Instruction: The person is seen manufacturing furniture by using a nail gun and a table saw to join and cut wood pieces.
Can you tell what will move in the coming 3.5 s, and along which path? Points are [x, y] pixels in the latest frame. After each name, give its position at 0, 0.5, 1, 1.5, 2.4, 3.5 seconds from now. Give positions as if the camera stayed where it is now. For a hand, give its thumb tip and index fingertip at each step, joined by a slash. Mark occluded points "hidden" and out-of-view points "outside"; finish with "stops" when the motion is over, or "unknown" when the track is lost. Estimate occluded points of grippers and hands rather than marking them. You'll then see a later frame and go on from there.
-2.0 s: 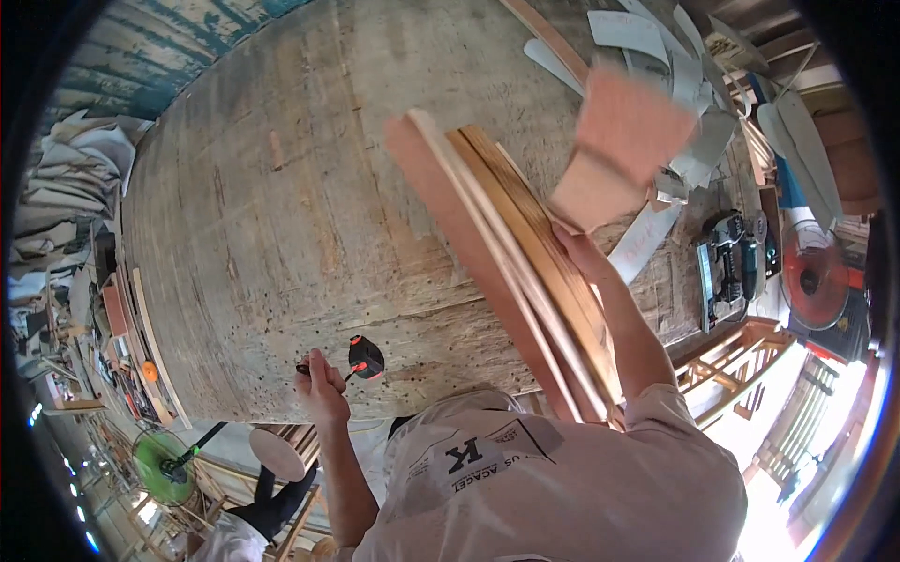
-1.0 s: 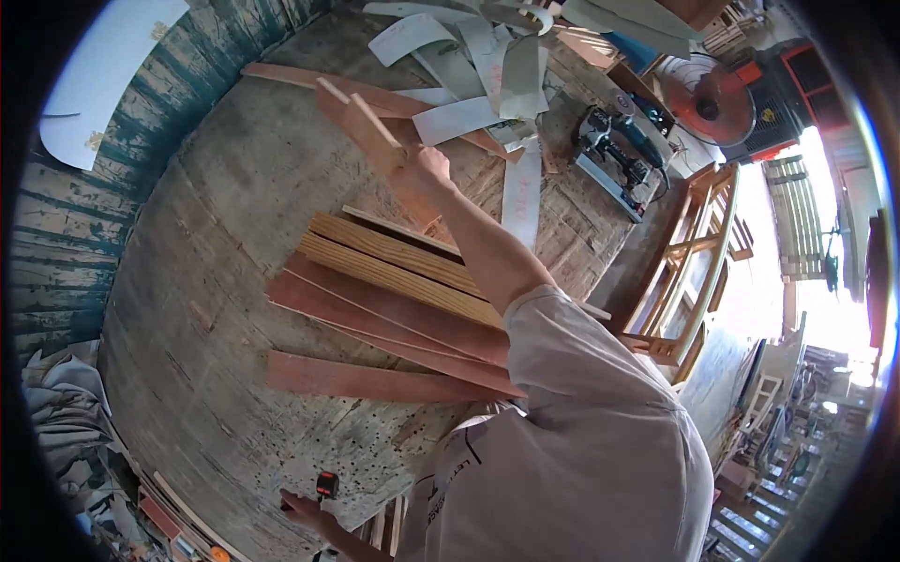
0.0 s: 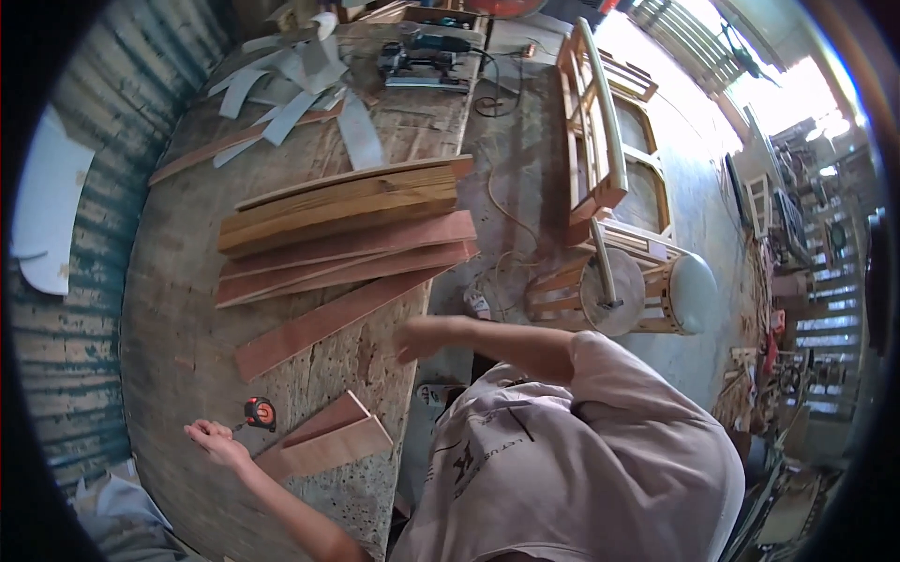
teal pneumatic nail gun: hidden [448, 23] [448, 23] [448, 23] [435, 35] [512, 112]
black and orange tape measure: [260, 413] [264, 359] [270, 315] stops
left hand: [185, 427]/[205, 430] [268, 303]/[263, 311] [381, 70]/[372, 74] [441, 32]/[435, 35] [502, 83]/[504, 88] [579, 173]/[584, 176]
right hand: [398, 362]/[401, 354] [518, 158]/[527, 167] [549, 165]/[558, 176] [549, 120]/[553, 125] [430, 41]/[433, 44] [525, 107]/[513, 109]

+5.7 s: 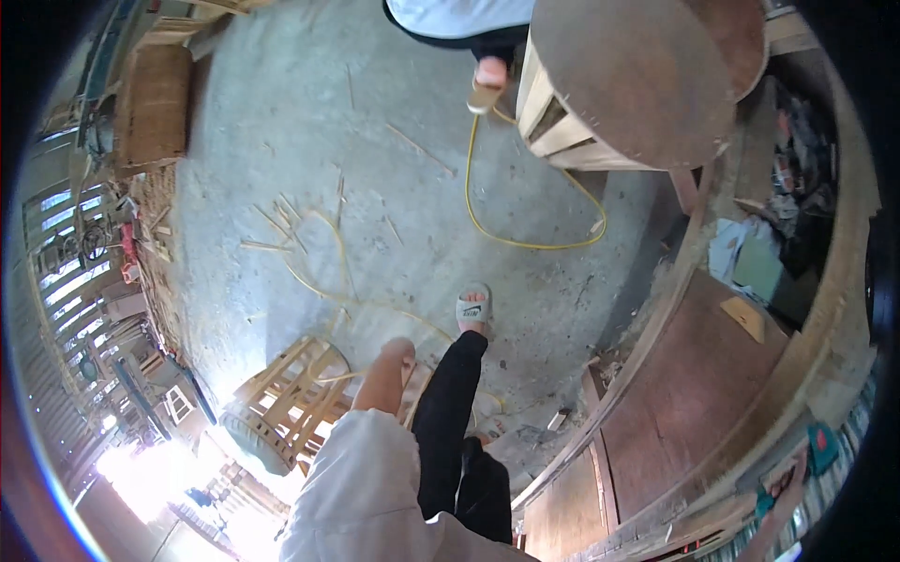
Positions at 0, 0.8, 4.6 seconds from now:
yellow air hose: [345, 298] outside outside
left hand: [408, 358]/[407, 359] outside [485, 442]/[470, 427]

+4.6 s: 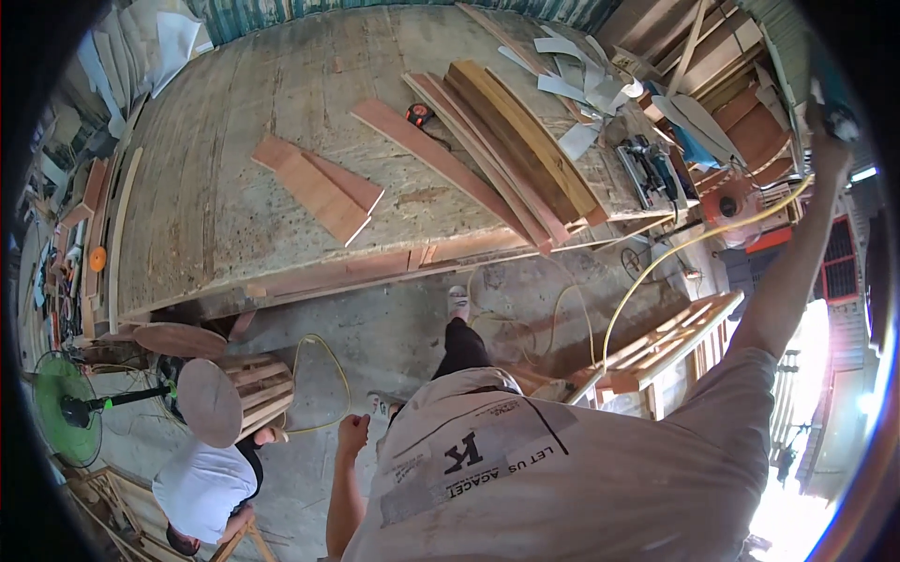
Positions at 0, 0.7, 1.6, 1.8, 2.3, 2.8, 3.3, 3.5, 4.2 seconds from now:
teal pneumatic nail gun: [835, 110] [592, 166] [583, 166] stops
yellow air hose: [661, 260] [600, 283] [606, 242] stops
long reddish plywood strip: [439, 162] [427, 165] [438, 138] [477, 150] [473, 152] [489, 124] [485, 85] [499, 79] hidden
long plywood strip: [555, 143] [555, 143] [528, 136] [527, 134] [531, 148] [530, 147] [516, 110] [557, 114] [447, 128]
bundle of wooden boards and plywood strips: [509, 152] [509, 152] [509, 152] [509, 152] [499, 148] [511, 125] [497, 82] [512, 70] [510, 78]
left hand: [369, 415]/[367, 424] [443, 192]/[424, 200] [472, 167]/[436, 163] [485, 143]/[469, 146] [471, 164]/[458, 174] [508, 141]/[487, 145] [521, 75]/[501, 80] [521, 101]/[493, 94] [331, 193]/[286, 208]
right hand: [789, 96]/[805, 96] [589, 172]/[599, 171] [556, 171]/[557, 178] [557, 165]/[559, 177] [561, 171]/[560, 182] [559, 168]/[565, 177] [548, 118]/[551, 123] [568, 106]/[567, 112] [487, 129]/[496, 135]

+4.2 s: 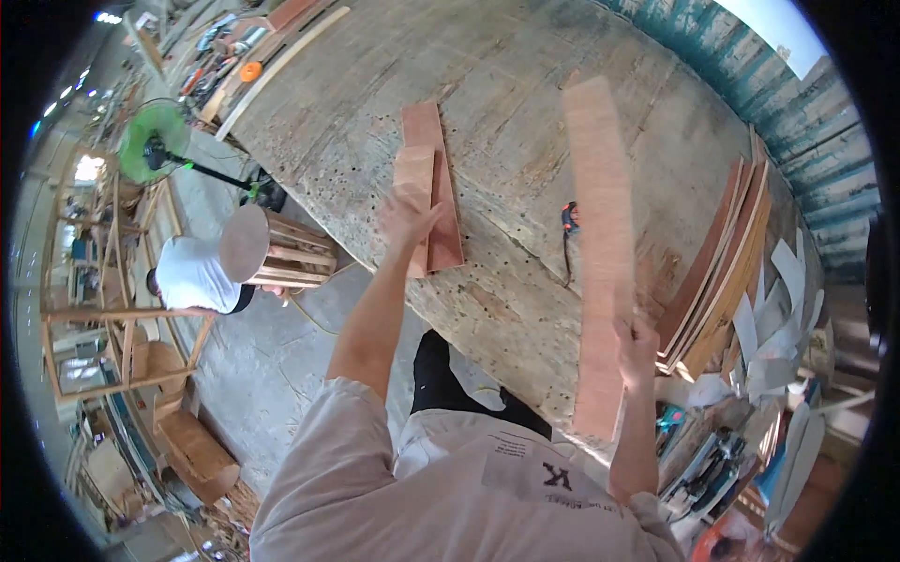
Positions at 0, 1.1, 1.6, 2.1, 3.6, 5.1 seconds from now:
black and orange tape measure: [571, 216] [574, 205] [724, 371] [696, 384] [685, 382] [685, 382]
short plywood piece: [412, 204] [350, 175] [440, 241] [428, 262] [518, 335] [498, 306]
medium reddish plywood piece: [437, 183] [351, 156] [428, 206] [424, 230] [385, 209] [385, 223]
long plywood strip: [605, 260] [437, 273] stops
left hand: [440, 211]/[391, 185] [350, 174]/[332, 158] [425, 220]/[398, 210] [412, 233]/[382, 224] [423, 233]/[418, 219] [437, 286]/[468, 245]
right hand: [617, 321]/[620, 332] [546, 222]/[583, 209] [708, 358]/[734, 367] [690, 381]/[704, 380] [533, 408]/[567, 379] [538, 359]/[553, 326]

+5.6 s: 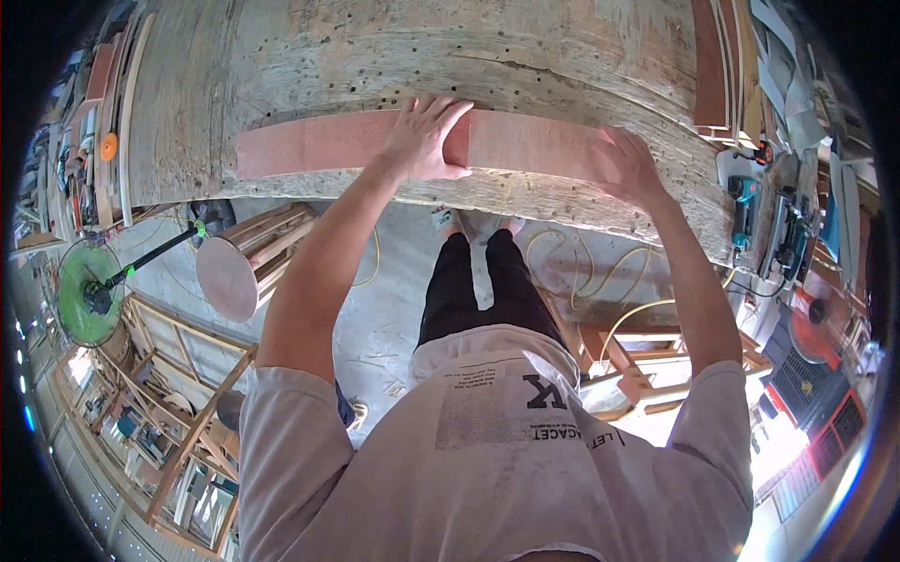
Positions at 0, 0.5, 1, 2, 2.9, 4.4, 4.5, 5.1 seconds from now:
short plywood piece: [546, 148] [547, 147] [589, 114] [554, 143] stops
right hand: [604, 183]/[596, 142] [602, 182]/[597, 135] [636, 152]/[632, 141] [592, 186]/[604, 142] [586, 187]/[578, 149] [576, 182]/[563, 134] [575, 182]/[563, 133] [562, 181]/[552, 138]

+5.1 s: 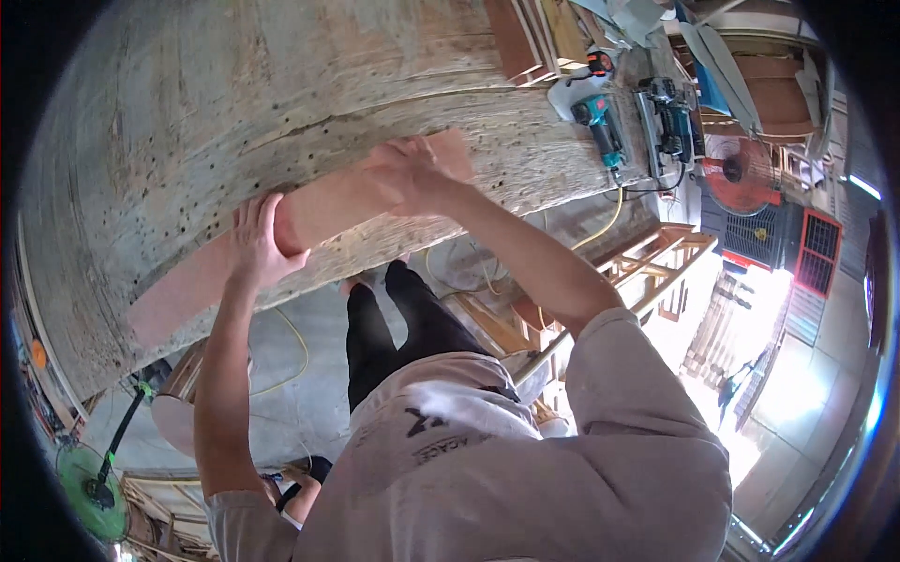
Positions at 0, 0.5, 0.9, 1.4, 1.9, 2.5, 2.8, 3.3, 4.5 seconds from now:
teal pneumatic nail gun: [602, 129] [606, 126] [612, 130] [335, 273] [306, 292] [311, 291] [298, 249] [268, 239] [269, 254]
yellow air hose: [598, 235] [555, 267] [566, 280] [378, 393] [342, 403] [343, 391] [316, 396] [286, 385] [286, 396]
left hand: [299, 246]/[281, 192] [332, 237]/[312, 173] [296, 236]/[311, 212] [307, 234]/[317, 211] [319, 240]/[323, 207] [316, 236]/[322, 209] [294, 219]/[290, 185] [312, 234]/[268, 191] [294, 219]/[273, 187]
right hand: [397, 210]/[368, 177] [641, 145]/[653, 132] [608, 145]/[613, 138] [353, 283]/[364, 299] [329, 290]/[337, 304] [338, 290]/[349, 304] [336, 235]/[345, 251] [295, 225]/[312, 241] [300, 235]/[319, 247]

